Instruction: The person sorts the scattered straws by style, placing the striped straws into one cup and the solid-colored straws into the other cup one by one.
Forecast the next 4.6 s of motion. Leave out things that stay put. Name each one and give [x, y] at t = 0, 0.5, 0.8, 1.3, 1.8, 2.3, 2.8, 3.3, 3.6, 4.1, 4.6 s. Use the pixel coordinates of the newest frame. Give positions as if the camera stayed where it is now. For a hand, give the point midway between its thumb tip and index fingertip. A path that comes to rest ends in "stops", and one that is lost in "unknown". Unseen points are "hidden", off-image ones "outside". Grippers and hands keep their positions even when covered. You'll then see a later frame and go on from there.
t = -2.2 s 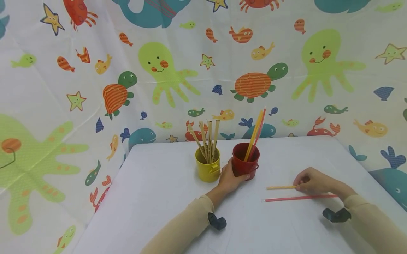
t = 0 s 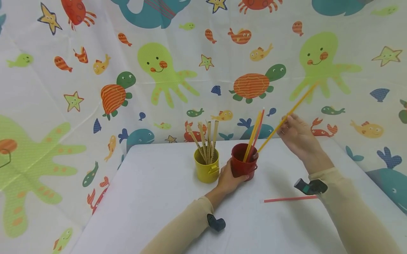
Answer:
yellow-orange plastic straw: [287, 117] [271, 128] [267, 132] [263, 136] [261, 138] stops
red plastic straw: [301, 198] [301, 198] [301, 198] [301, 198] [301, 198] [301, 198] [301, 198] [302, 201] [302, 201] [301, 199] [298, 186]
right hand: [284, 117] [269, 125] [264, 130] [261, 136] [258, 138] [267, 150] [285, 181] [289, 199] [288, 201] [288, 200] [289, 185]

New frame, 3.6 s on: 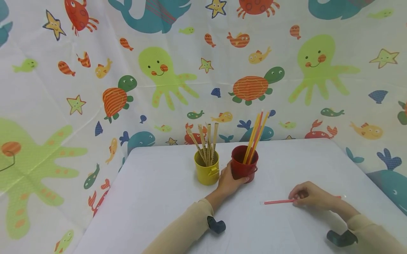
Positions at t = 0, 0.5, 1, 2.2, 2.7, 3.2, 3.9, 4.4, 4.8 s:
red plastic straw: [299, 200] [299, 199] [295, 185] [285, 138] [280, 123] [272, 126] [263, 133] [257, 137] [257, 138]
right hand: [288, 202] [288, 201] [288, 186] [285, 134] [281, 116] [271, 122] [263, 131] [260, 136] [258, 139]

